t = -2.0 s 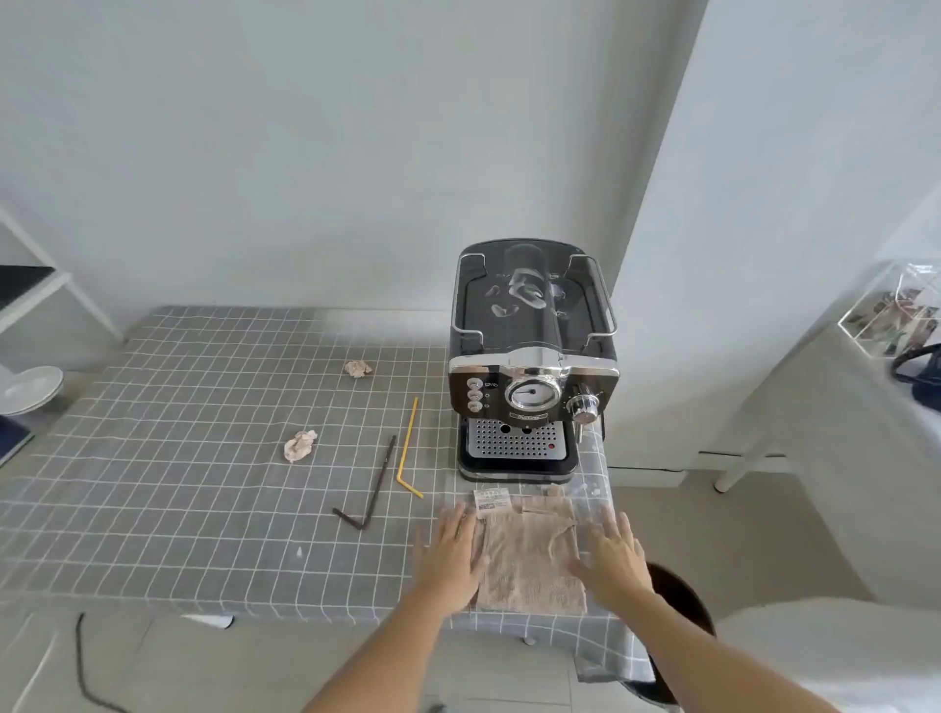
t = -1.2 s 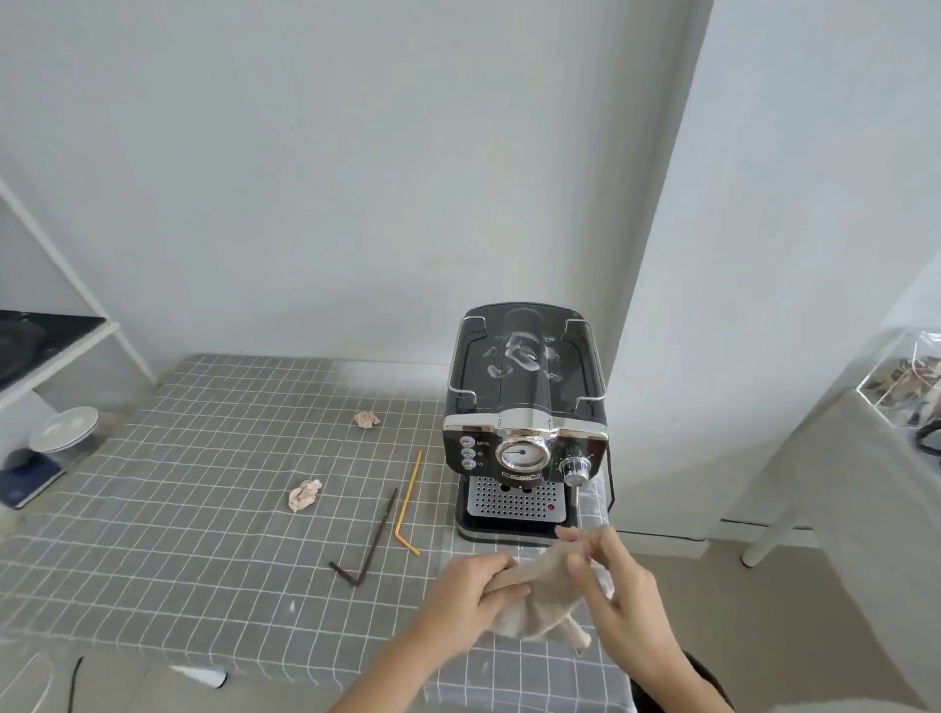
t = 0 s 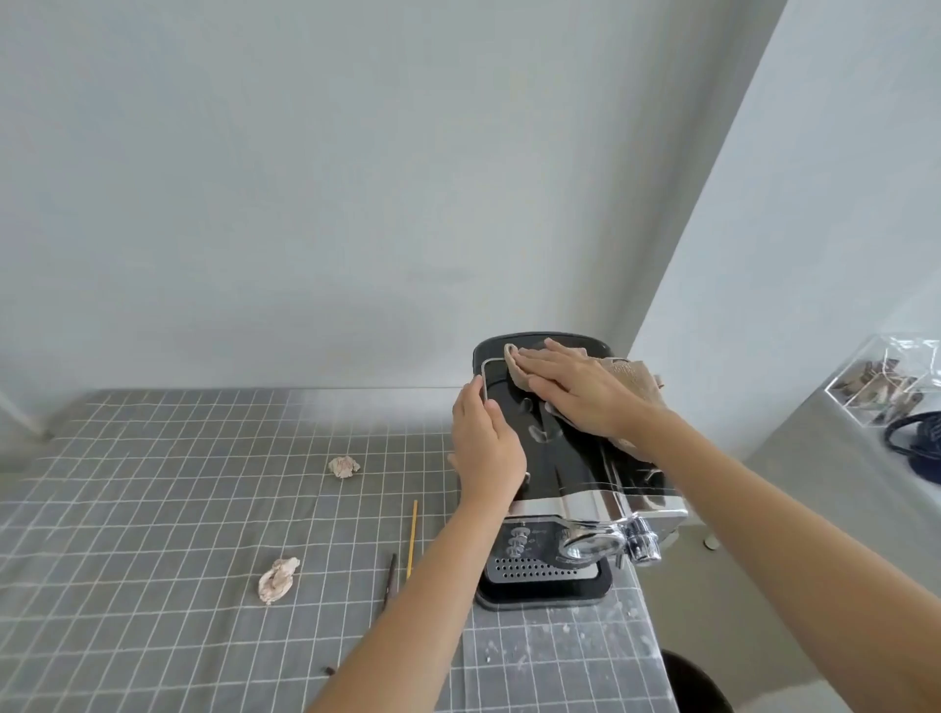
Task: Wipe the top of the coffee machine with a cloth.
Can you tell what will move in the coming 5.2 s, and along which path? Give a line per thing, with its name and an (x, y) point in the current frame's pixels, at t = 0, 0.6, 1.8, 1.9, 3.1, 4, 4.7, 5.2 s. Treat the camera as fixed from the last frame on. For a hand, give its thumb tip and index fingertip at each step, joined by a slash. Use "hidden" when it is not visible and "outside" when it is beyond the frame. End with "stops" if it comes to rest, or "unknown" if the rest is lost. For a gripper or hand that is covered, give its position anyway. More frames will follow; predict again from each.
beige cloth: (595, 379) (579, 398) (640, 437) (628, 399) (589, 415) (602, 408) (615, 461) (596, 474)
left hand: (482, 403)/(477, 378) (478, 390)/(473, 365) (479, 389)/(474, 366) (478, 388)/(472, 366) (477, 389)/(498, 380) (476, 391)/(484, 375) (473, 391)/(481, 377) (471, 395)/(487, 383)
right hand: (528, 376)/(506, 358) (552, 391)/(545, 412) (624, 383)/(640, 422) (624, 341)/(596, 351) (542, 388)/(530, 352) (561, 366)/(574, 354) (593, 416)/(611, 399) (596, 410)/(594, 419)

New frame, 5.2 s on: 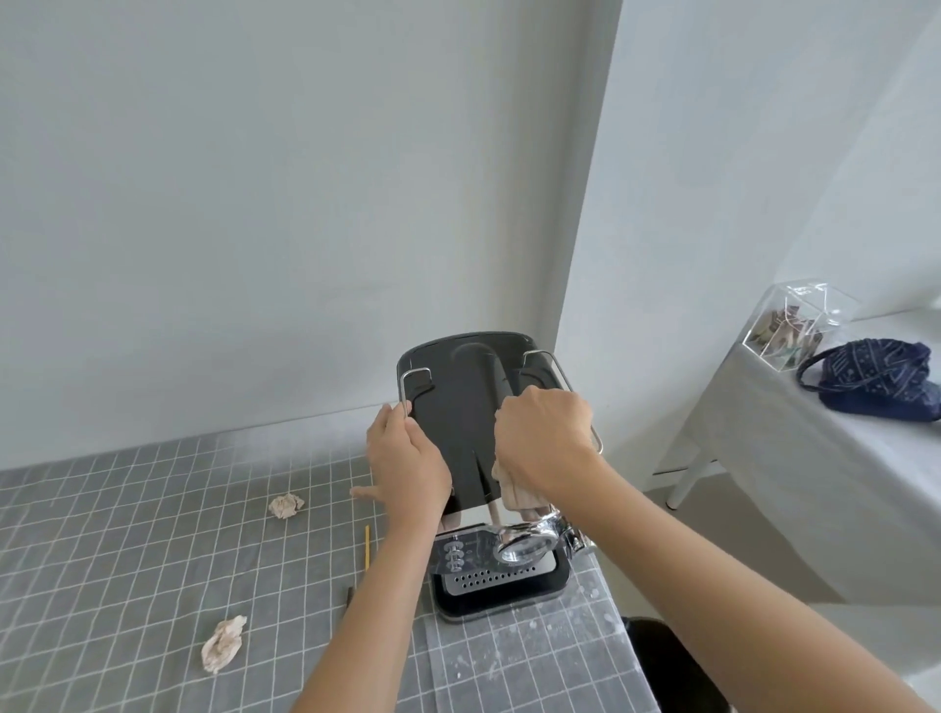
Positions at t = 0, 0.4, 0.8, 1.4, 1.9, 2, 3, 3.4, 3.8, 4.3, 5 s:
beige cloth: (529, 478) (497, 419) (499, 459) (511, 466) (486, 383) (490, 388) (599, 344) (570, 342) (575, 349) (632, 375) (557, 491)
left hand: (396, 423)/(412, 407) (398, 417)/(410, 402) (401, 416)/(411, 401) (400, 419)/(412, 402) (401, 421)/(413, 405) (402, 421)/(404, 400) (471, 352)/(463, 330) (466, 352)/(462, 330) (464, 353)/(461, 331) (411, 354)/(416, 344) (395, 389)/(394, 367)
right hand: (518, 415)/(519, 424) (472, 380)/(477, 357) (473, 417)/(445, 401) (484, 431)/(470, 444) (467, 332)/(465, 351) (467, 333)/(471, 357) (529, 315)/(520, 321) (487, 326)/(485, 338) (510, 318)/(505, 331) (586, 312)/(568, 333) (472, 453)/(461, 467)

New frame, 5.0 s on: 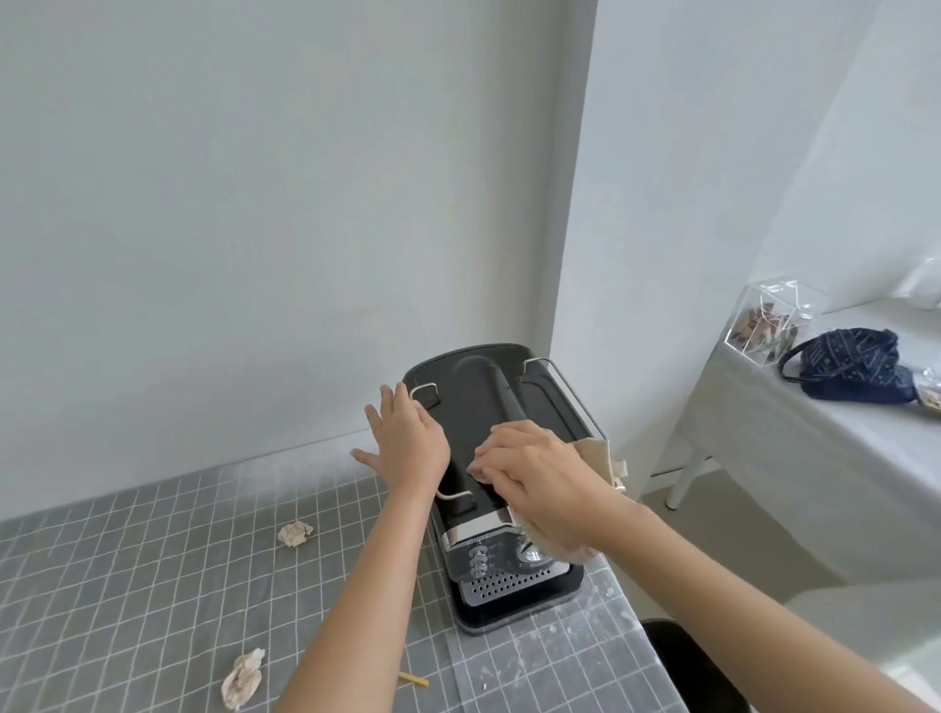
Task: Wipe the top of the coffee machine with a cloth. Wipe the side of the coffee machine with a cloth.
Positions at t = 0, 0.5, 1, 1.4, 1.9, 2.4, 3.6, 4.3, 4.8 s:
beige cloth: (581, 485) outside (623, 624) (623, 624) (623, 624) (623, 624) (682, 487) (614, 472) (600, 498)
black and chrome coffee machine: (503, 482) (503, 482) (507, 478) (482, 471) (474, 465) (472, 478) (510, 445) stops
left hand: (406, 406)/(402, 385) (410, 414)/(406, 392) (420, 431)/(428, 420) (396, 398)/(415, 395) (432, 345)/(450, 356) (438, 356)/(448, 358) (584, 444)/(602, 419) (581, 441)/(592, 418) (581, 440)/(593, 418)
right hand: (488, 462)/(477, 476) (549, 681)/(532, 680) (586, 381)/(582, 408) (577, 387)/(579, 415) (499, 455)/(483, 468) (512, 513)/(500, 531) (645, 473)/(630, 476) (603, 467)/(595, 451) (594, 484)/(584, 474)

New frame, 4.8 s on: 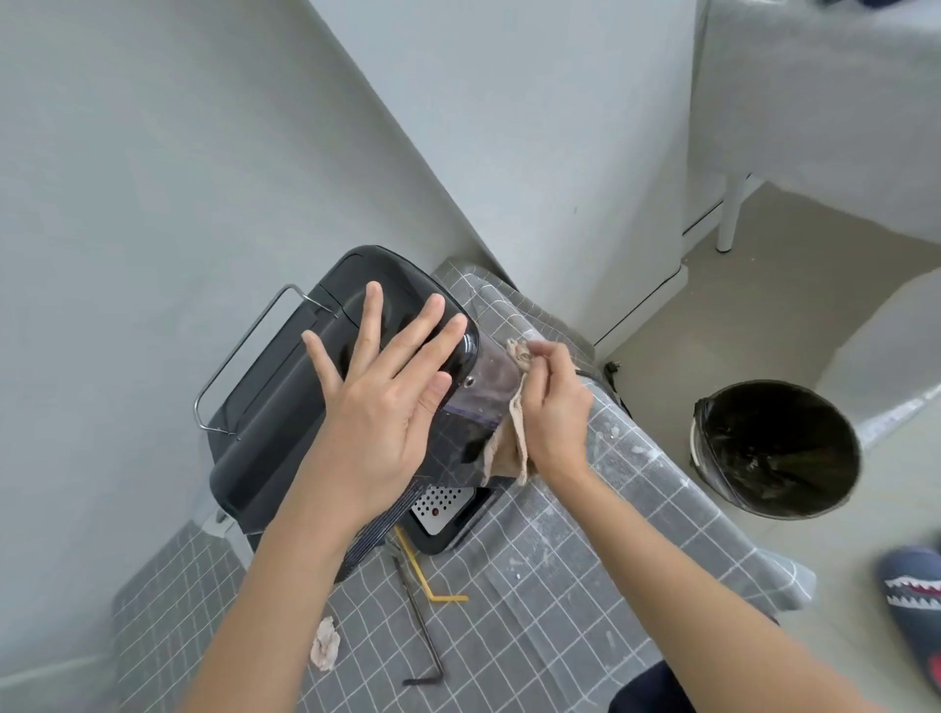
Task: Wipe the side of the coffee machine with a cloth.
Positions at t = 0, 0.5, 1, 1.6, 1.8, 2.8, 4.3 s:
beige cloth: (509, 423) (569, 507) (528, 450) (505, 434) (492, 448) (596, 420) (561, 445)
right hand: (541, 360)/(525, 352) (566, 497)/(582, 439) (566, 368)/(553, 391) (498, 381)/(521, 340) (524, 390)/(542, 355) (538, 341)/(522, 349) (588, 420)/(584, 428)

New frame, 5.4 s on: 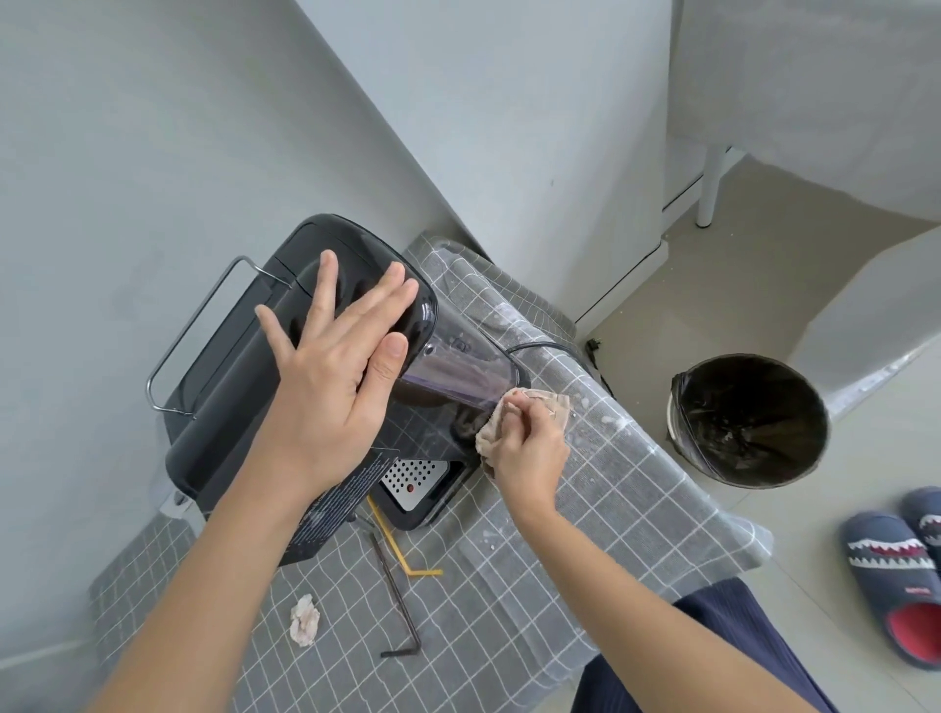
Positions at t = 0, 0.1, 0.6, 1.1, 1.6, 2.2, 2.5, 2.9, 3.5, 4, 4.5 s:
beige cloth: (518, 423) (496, 419) (471, 396) (491, 332) (540, 451) (531, 441) (527, 456) (526, 441) (476, 359) (230, 332) (85, 468)
left hand: (396, 329)/(411, 274) (398, 331)/(412, 275) (396, 329)/(412, 275) (396, 327)/(414, 278) (399, 328)/(417, 275) (398, 324)/(416, 276) (398, 321)/(416, 273) (398, 319)/(415, 274) (260, 373)/(286, 357) (315, 472)/(292, 412) (208, 491)/(103, 454)
right hand: (520, 414)/(508, 404) (496, 405)/(486, 388) (455, 401)/(454, 377) (476, 322)/(461, 311) (545, 506)/(539, 533) (524, 358)/(510, 354) (520, 392)/(512, 405) (533, 373)/(539, 352) (494, 298)/(511, 273) (289, 310)/(257, 304) (154, 430)/(130, 416)

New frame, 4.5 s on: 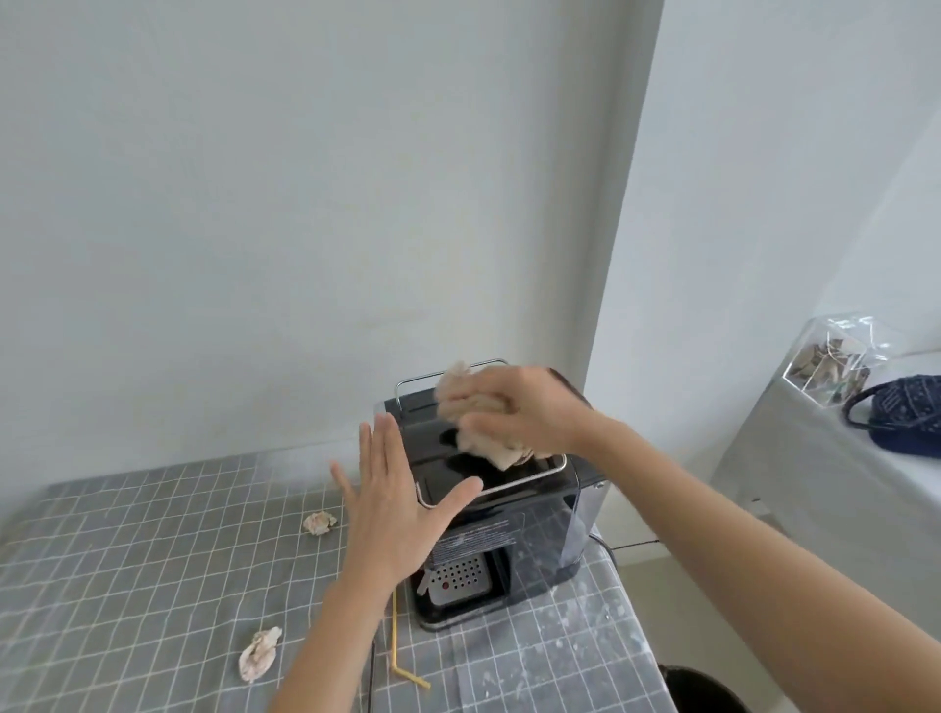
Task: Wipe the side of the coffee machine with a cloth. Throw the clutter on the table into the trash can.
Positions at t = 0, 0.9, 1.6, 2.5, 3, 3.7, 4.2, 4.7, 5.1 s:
beige cloth: (482, 422) (484, 438) (493, 426) (541, 421) (535, 544) (574, 698) stops
black and chrome coffee machine: (493, 497) (493, 497) (493, 497) (493, 497) (493, 497) (493, 497) (497, 486) (483, 474) (501, 478)
left hand: (473, 476)/(385, 410) (472, 486)/(385, 412) (469, 490)/(381, 405) (470, 491)/(383, 404) (466, 491)/(383, 407) (398, 390)/(393, 410) (451, 362)/(452, 378) (404, 388)/(412, 398) (409, 428)/(418, 434)
right hand: (470, 423)/(452, 406) (451, 441)/(434, 429) (491, 436)/(464, 428) (523, 407)/(510, 418) (531, 522)/(536, 499) (544, 599)/(536, 608) (519, 475)/(496, 488) (574, 403)/(565, 417) (570, 390)/(574, 407)

